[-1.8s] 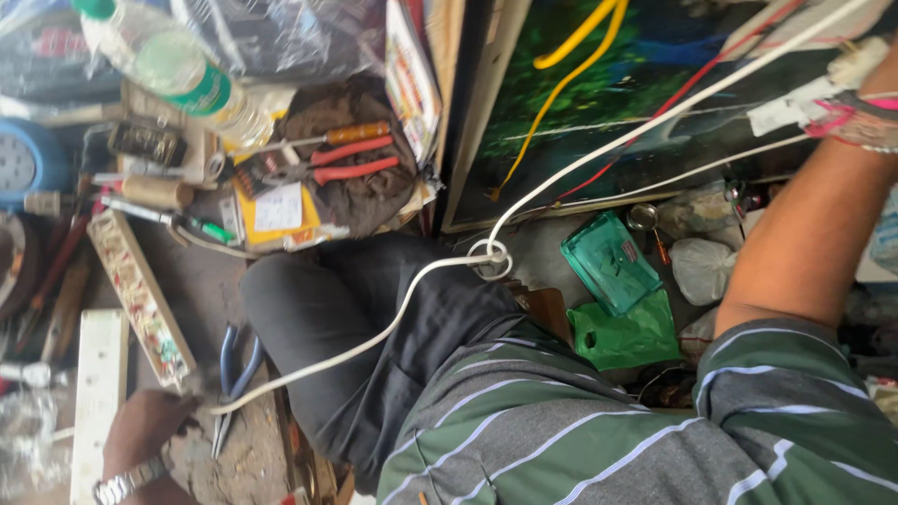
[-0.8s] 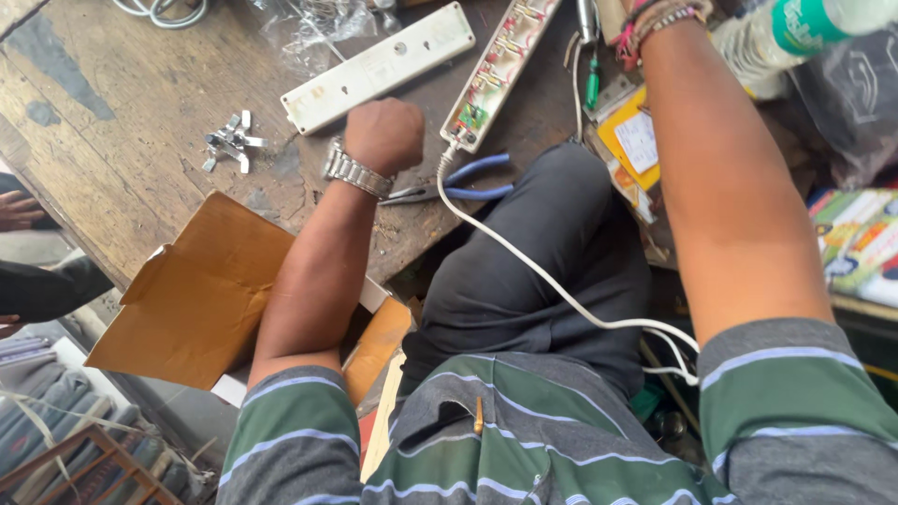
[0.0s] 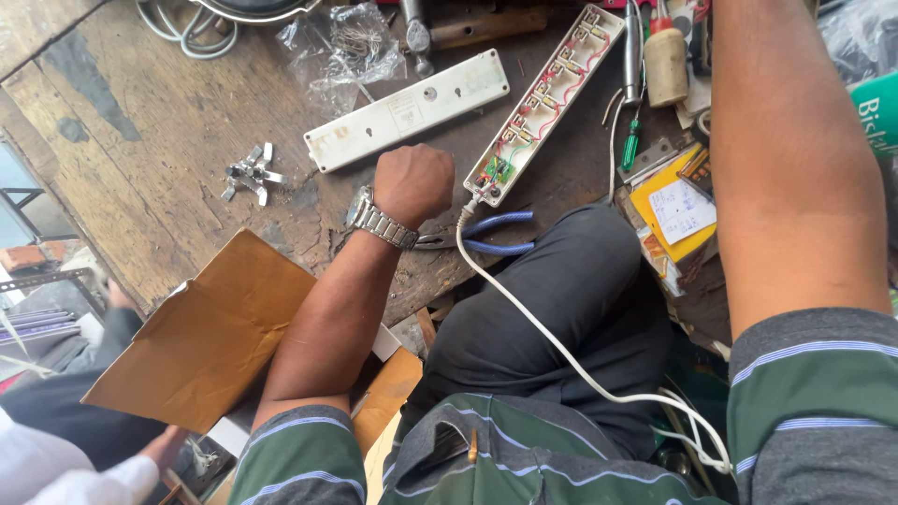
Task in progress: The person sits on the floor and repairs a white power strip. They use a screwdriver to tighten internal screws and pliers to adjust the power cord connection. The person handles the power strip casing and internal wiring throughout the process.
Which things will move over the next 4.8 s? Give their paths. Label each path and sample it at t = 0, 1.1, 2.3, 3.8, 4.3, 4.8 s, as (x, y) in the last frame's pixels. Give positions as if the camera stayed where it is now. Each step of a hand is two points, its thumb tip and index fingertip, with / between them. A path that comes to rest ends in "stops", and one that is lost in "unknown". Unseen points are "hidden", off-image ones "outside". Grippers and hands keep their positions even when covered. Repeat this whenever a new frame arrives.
open white power strip: (546, 104) (506, 131) (488, 162) (502, 142) stops
yellow tester screwdriver: hidden (549, 87) (473, 147) hidden hidden (500, 96)
left hand: (433, 184)/(433, 189) (463, 212)/(441, 212) (466, 203)/(446, 207) stops
right hand: (583, 3)/(592, 21) (629, 43)/(587, 67) (483, 91)/(473, 117) unknown

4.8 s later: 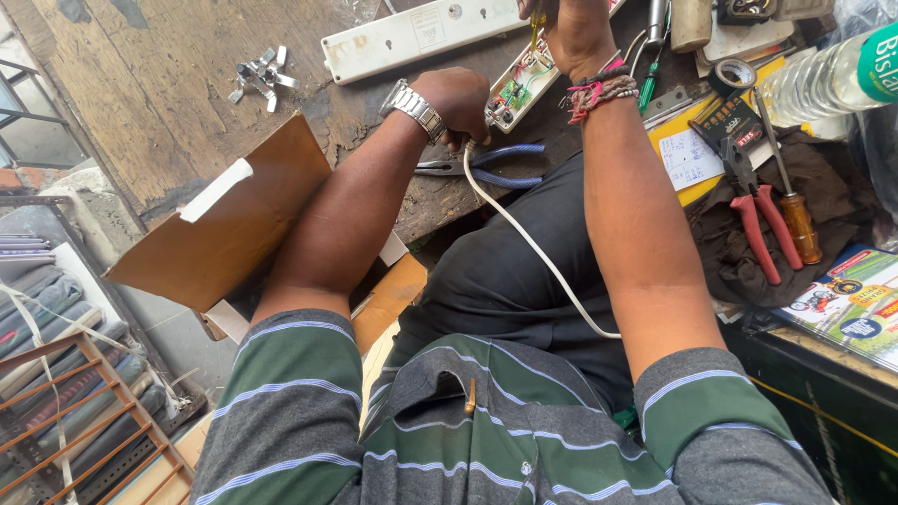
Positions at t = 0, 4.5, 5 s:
open white power strip: (530, 73) (560, 65) (559, 56)
yellow tester screwdriver: (536, 22) (614, 39) (633, 57)
left hand: (482, 142)/(461, 140) (487, 136)/(467, 138) (508, 88)/(490, 110)
right hand: outside/(539, 2) (677, 2)/(661, 6) (608, 31)/(616, 35)

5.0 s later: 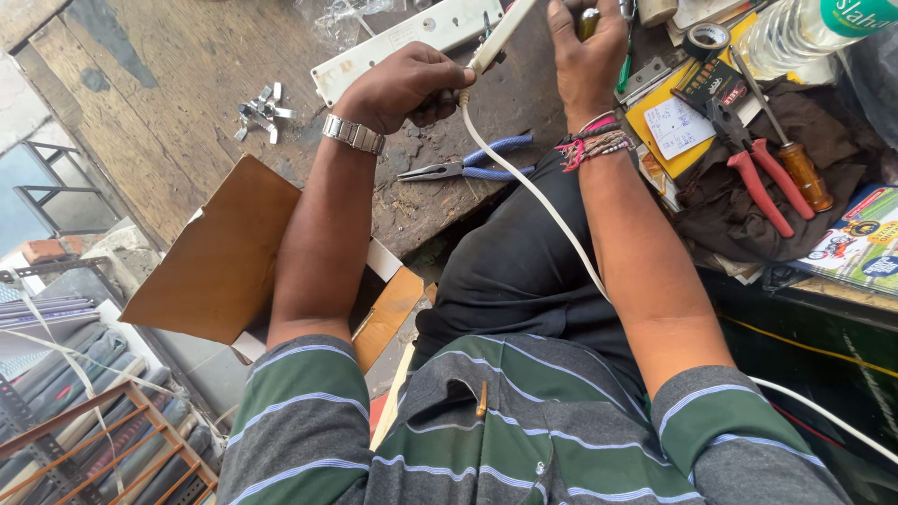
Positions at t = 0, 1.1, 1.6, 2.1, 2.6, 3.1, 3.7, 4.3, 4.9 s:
open white power strip: (505, 31) (526, 56) stops
white power cord with plug: (568, 231) (568, 231) (568, 231) (637, 269) (717, 313) (672, 304) (624, 294) stops
yellow tester screwdriver: (588, 22) outside outside outside outside (753, 319) (532, 241) (460, 277) (404, 263)
printed cardboard box: (246, 267) (246, 267) (246, 267) (246, 267) (246, 267) (246, 267) (246, 267) (246, 267) (309, 283)
left hand: (469, 75)/(457, 98) (434, 103)/(404, 109) (442, 84)/(413, 90) (433, 86)/(401, 90) (437, 98)/(405, 99) (450, 134)/(416, 139) (449, 101)/(420, 104) (353, 142)/(324, 148) (366, 95)/(350, 60)
right hand: (558, 3)/(568, 6) outside unknown

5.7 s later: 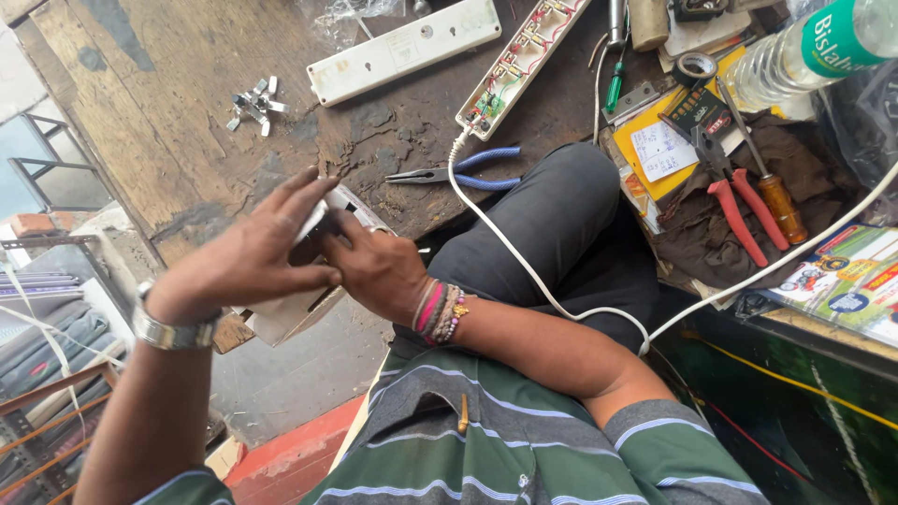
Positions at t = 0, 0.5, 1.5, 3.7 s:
open white power strip: (522, 63) (522, 63) (522, 63) (493, 60)
yellow tester screwdriver: (394, 271) (400, 271) (393, 269) (573, 70)
printed cardboard box: (306, 274) (317, 249) (316, 259) (253, 273)
left hand: (336, 278)/(329, 180) (364, 288)/(363, 206) (467, 89)/(442, 50) (454, 140)/(430, 118)
right hand: (329, 265)/(333, 245) (385, 271)/(390, 228) (399, 272)/(397, 255) (587, 2)/(595, 13)

